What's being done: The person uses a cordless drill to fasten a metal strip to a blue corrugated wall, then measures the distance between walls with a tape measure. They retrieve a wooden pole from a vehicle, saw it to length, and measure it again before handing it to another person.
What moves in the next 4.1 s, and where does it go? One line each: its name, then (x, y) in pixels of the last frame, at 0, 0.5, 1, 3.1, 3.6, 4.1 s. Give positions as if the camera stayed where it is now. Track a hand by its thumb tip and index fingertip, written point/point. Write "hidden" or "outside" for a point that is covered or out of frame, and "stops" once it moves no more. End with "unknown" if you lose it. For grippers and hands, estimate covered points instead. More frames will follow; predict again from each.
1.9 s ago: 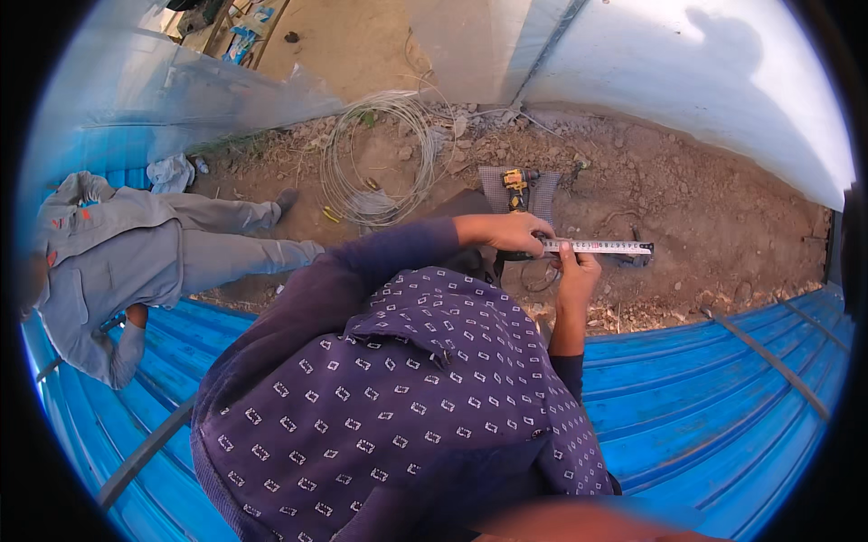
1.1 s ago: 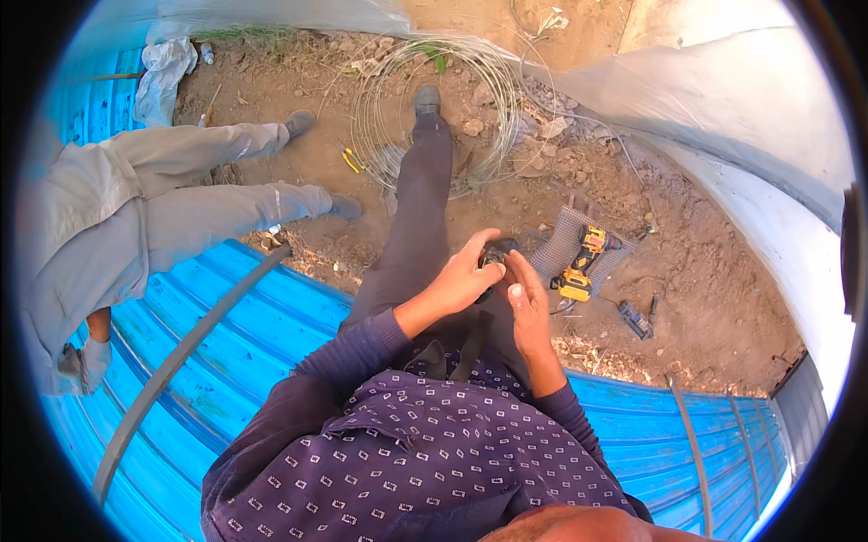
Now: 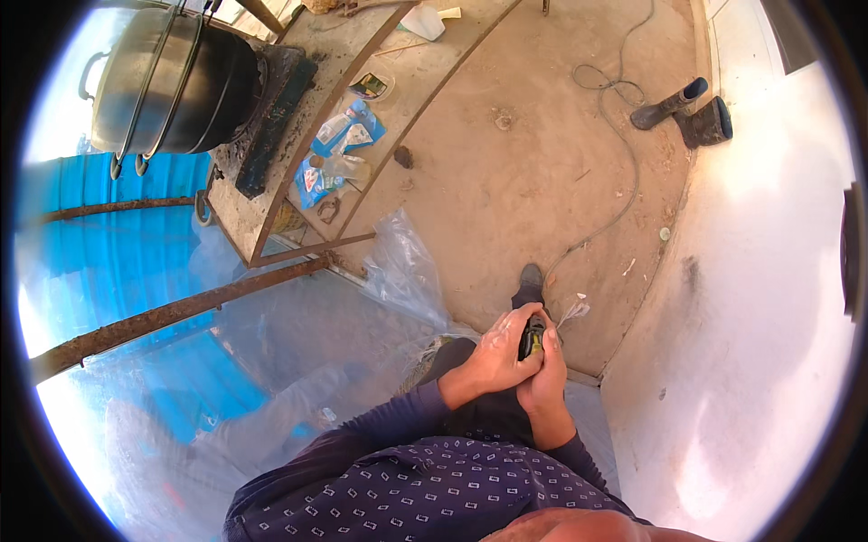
black and yellow tape measure: (533, 339) (540, 128) outside hidden hidden hidden
left hand: (537, 352)/(536, 303) (551, 158)/(523, 100) outside unknown
right hand: (551, 331)/(534, 309) (629, 168)/(617, 167) (637, 260)/(633, 264) unknown

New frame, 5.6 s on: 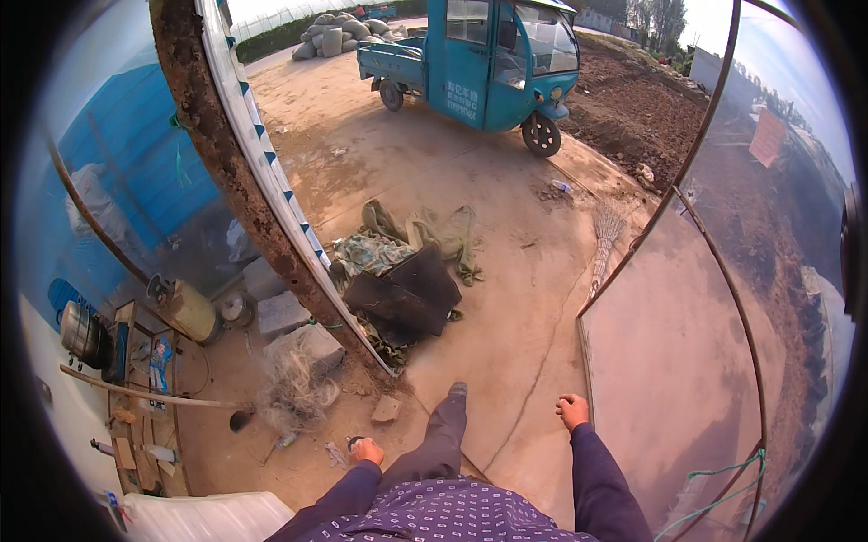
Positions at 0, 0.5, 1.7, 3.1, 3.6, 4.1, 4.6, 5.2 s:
long wooden pole: hidden hidden (403, 46) (403, 46) (403, 46) (413, 59) (411, 39) (388, 23)
left hand: (375, 445)/(373, 445) (443, 261)/(443, 265) (419, 134)/(419, 137) (355, 50)/(355, 51) (387, 40)/(387, 41) (405, 53)/(405, 56) (397, 32)/(397, 32) (386, 11)/(386, 12)
right hand: (562, 405)/(559, 402) (569, 390)/(565, 392) (515, 153)/(515, 157) (398, 45)/(399, 44) (399, 47)/(402, 49) (399, 48)/(400, 49) (400, 48)/(401, 49) (371, 38)/(373, 37)

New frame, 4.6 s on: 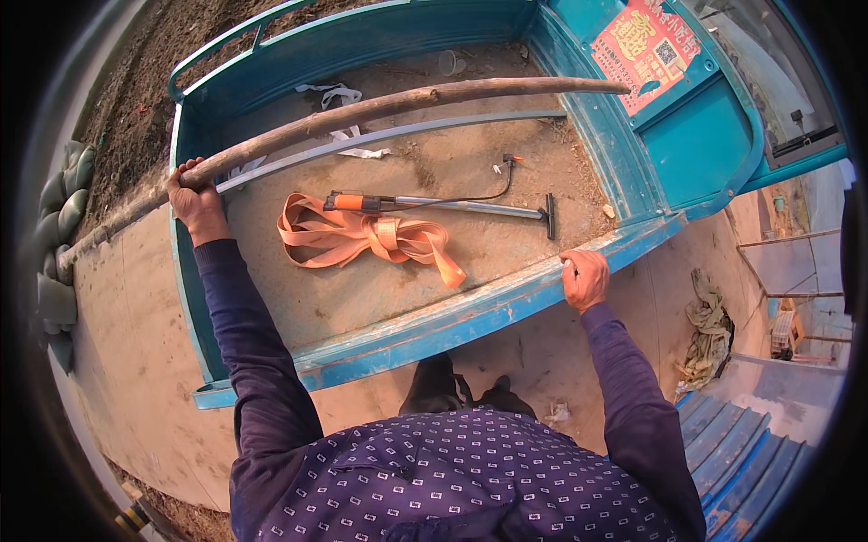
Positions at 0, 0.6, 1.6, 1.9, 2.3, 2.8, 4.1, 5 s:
long wooden pole: (339, 118) (719, 351) (771, 261) (774, 255) (768, 260) (772, 265) (786, 285) (788, 329)
left hand: (176, 170)/(181, 170) (809, 399)/(804, 391) (784, 285)/(783, 282) (776, 281)/(775, 278) (758, 278)/(756, 275) (767, 270)/(763, 265) (786, 280)/(785, 278) (790, 324)/(790, 323)
right hand: (567, 264)/(564, 258) (667, 436)/(670, 429) (568, 455)/(563, 457) (629, 424)/(627, 423) (719, 376)/(717, 374) (712, 362)/(712, 362) (756, 327)/(756, 326) (762, 360)/(762, 357)

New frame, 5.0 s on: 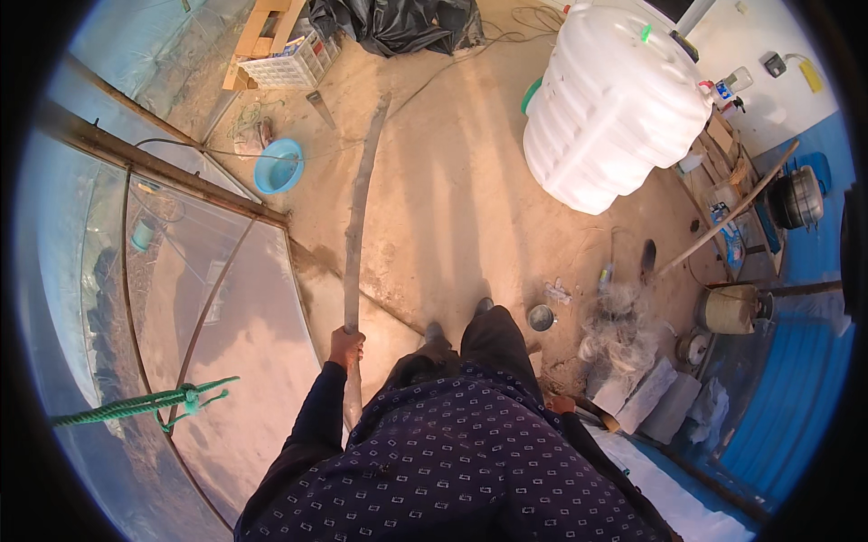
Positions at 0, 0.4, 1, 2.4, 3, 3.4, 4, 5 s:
long wooden pole: (353, 271) (381, 147) (428, 32) (427, 14) (459, 74) (472, 83) outside (520, 9)
hand saw with black handle: (321, 108) (321, 108) (321, 108) (321, 108) (321, 108) (321, 109) (279, 90) outside
left hand: (363, 337)/(359, 336) (380, 192)/(372, 194) (429, 27)/(422, 15) (306, 97)/(304, 102) (312, 101)/(310, 99) (311, 102)/(311, 101) (278, 100)/(281, 100) outside
right hand: (551, 394)/(545, 397) (546, 217)/(542, 217) (439, 15)/(438, 22) outside outside outside outside (549, 10)/(544, 11)

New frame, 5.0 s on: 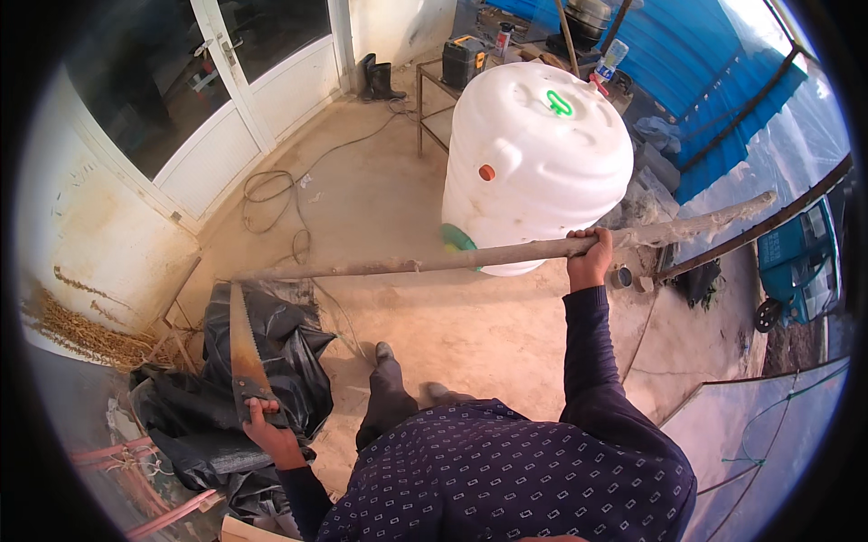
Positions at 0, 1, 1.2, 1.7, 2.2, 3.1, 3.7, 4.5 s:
long wooden pole: (522, 252) (438, 138) (429, 131) (463, 121) (410, 85) (408, 66) (430, 81) (441, 78)
hand saw with black handle: (245, 355) (297, 166) (303, 158) (278, 199) (294, 114) (399, 37) (434, 45) (456, 53)
left hand: (251, 399)/(254, 401) (302, 149)/(304, 153) (308, 142)/(310, 146) (262, 197)/(266, 198) (289, 104)/(291, 107) (408, 25)/(407, 27) (444, 37)/(443, 39) (464, 42)/(465, 45)
right hand: (598, 226)/(595, 232) (611, 130)/(604, 133) (615, 117)/(609, 120) (555, 78)/(552, 83) (547, 72)/(541, 75) (422, 127)/(420, 128) (421, 148)/(420, 150) (421, 111)/(422, 114)

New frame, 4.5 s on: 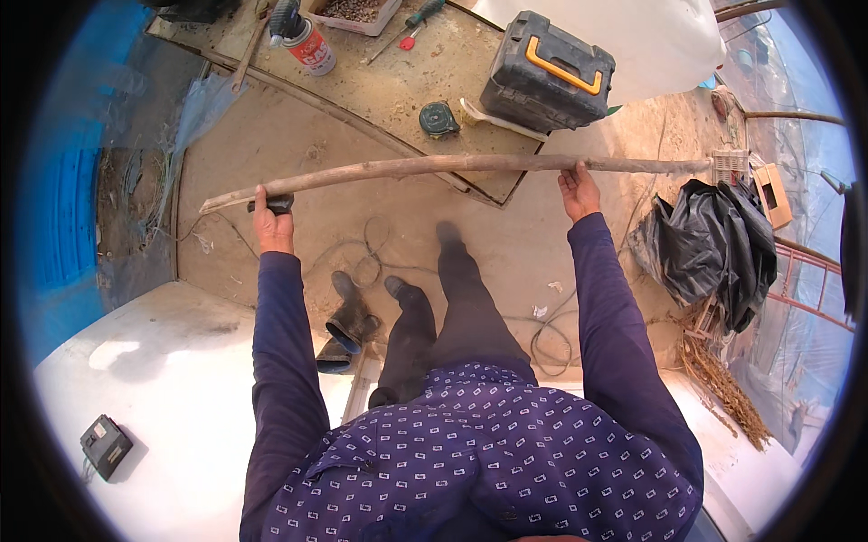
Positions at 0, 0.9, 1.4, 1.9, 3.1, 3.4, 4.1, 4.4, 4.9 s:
long wooden pole: (461, 163) (414, 156) (425, 145) (420, 146) (422, 152) (448, 150) (401, 159) stops
hand saw with black handle: (275, 202) (265, 250) (214, 278) (241, 263) (240, 224) (244, 215) (243, 239) (251, 279) (235, 223)
left hand: (256, 189)/(259, 187) (266, 251)/(273, 258) (233, 343)/(248, 349) (246, 321)/(255, 335) (250, 269)/(256, 287) (252, 273)/(263, 291) (258, 286)/(266, 302) (259, 309)/(268, 322) (256, 277)/(265, 292)
right hand: (581, 163)/(574, 162) (322, 177)/(327, 161) (319, 161)/(321, 141) (308, 154)/(308, 148) (310, 182)/(314, 181) (306, 188)/(310, 187) (311, 185)/(317, 182) (313, 177)/(319, 175) (309, 172)/(316, 170)

